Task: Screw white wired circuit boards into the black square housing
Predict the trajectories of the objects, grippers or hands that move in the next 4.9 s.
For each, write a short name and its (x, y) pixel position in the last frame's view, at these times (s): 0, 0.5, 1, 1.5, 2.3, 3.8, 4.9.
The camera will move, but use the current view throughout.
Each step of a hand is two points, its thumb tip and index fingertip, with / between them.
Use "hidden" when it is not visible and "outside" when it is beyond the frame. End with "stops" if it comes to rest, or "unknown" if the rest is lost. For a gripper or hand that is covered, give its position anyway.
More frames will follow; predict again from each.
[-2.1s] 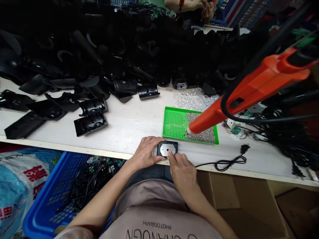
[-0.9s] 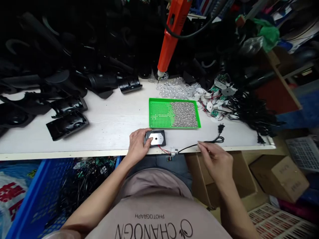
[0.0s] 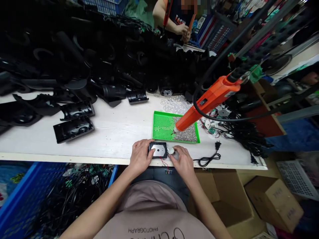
orange electric screwdriver: (208, 102) (208, 102) (208, 102) (208, 102) (221, 115) (188, 118) (204, 139)
left hand: (153, 149)/(154, 142) (154, 149)/(155, 142) (151, 150)/(155, 142) (149, 149)/(152, 138) (156, 153)/(163, 142) (157, 156)/(160, 142) (158, 153)/(161, 146)
right hand: (172, 154)/(173, 149) (165, 154)/(167, 150) (160, 152)/(161, 150) (187, 135)/(197, 123) (186, 116)/(229, 105) (177, 119)/(167, 111) (191, 144)/(175, 129)

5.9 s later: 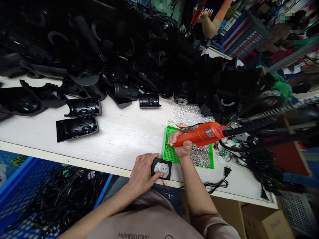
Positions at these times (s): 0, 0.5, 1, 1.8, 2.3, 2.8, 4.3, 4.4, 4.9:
orange electric screwdriver: (200, 135) (195, 137) (226, 153) (242, 171) (204, 164) (211, 178) (210, 175) (208, 175) (207, 156)
left hand: (161, 171)/(159, 156) (161, 171)/(159, 155) (161, 170)/(161, 165) (159, 175)/(157, 157) (158, 174)/(158, 158) stops
right hand: (187, 143)/(178, 128) (182, 143)/(174, 128) (225, 183)/(188, 149) (228, 207)/(191, 158) (184, 188)/(170, 159) (202, 193)/(178, 158) (186, 198)/(172, 158) (183, 197)/(170, 160) unknown

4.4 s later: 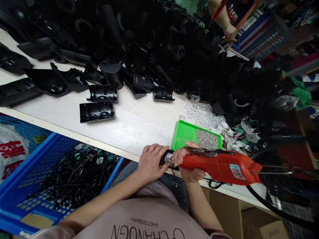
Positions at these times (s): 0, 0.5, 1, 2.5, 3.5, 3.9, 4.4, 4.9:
orange electric screwdriver: (220, 166) (219, 149) (218, 137) (225, 175) (237, 108) stops
white wired circuit board with motor and power cord: (169, 159) (168, 157) (172, 159) (171, 159) (170, 158) (177, 158) (194, 171) (132, 174)
left hand: (169, 162)/(170, 148) (168, 162)/(169, 149) (170, 162)/(172, 148) (171, 160)/(172, 149) (167, 167)/(168, 147) (166, 164)/(167, 146) (188, 179)/(187, 162) (153, 188)/(154, 173)

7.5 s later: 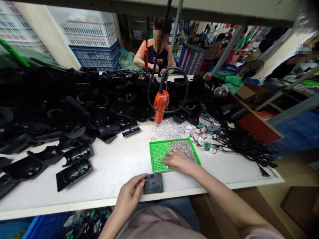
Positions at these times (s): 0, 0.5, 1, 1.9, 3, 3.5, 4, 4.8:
clear plastic lens piece: hidden (169, 164) (176, 163) (151, 182) hidden hidden hidden hidden
white wired circuit board with motor and power cord: hidden hidden hidden hidden (207, 140) (205, 147) (219, 149) (230, 148)
left hand: (143, 182)/(147, 176) (148, 182)/(153, 177) (163, 185)/(166, 178) (151, 193)/(150, 174) unknown

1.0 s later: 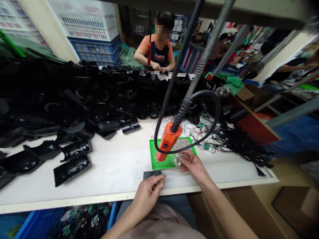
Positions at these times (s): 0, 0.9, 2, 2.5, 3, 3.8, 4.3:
clear plastic lens piece: (177, 161) (151, 179) hidden hidden hidden hidden hidden
white wired circuit board with motor and power cord: hidden hidden (206, 139) (204, 147) (218, 148) (229, 148) (224, 152)
left hand: (162, 182)/(165, 176) (150, 190)/(149, 171) unknown
right hand: (176, 158)/(177, 156) (157, 187)/(151, 183) (216, 134)/(211, 135) (218, 153)/(214, 152) (253, 124)/(244, 119) (271, 121)/(261, 116) (271, 123)/(257, 119)

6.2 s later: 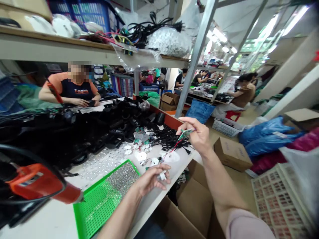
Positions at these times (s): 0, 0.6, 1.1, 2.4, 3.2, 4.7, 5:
white wired circuit board with motor and power cord: (162, 175) (142, 177) (130, 203) outside outside outside outside
left hand: (163, 169)/(169, 169) (144, 184)/(140, 181) (128, 210)/(128, 193) outside outside outside outside
right hand: (186, 128)/(177, 121) (170, 148)/(165, 145) (181, 144)/(179, 139) outside outside outside outside

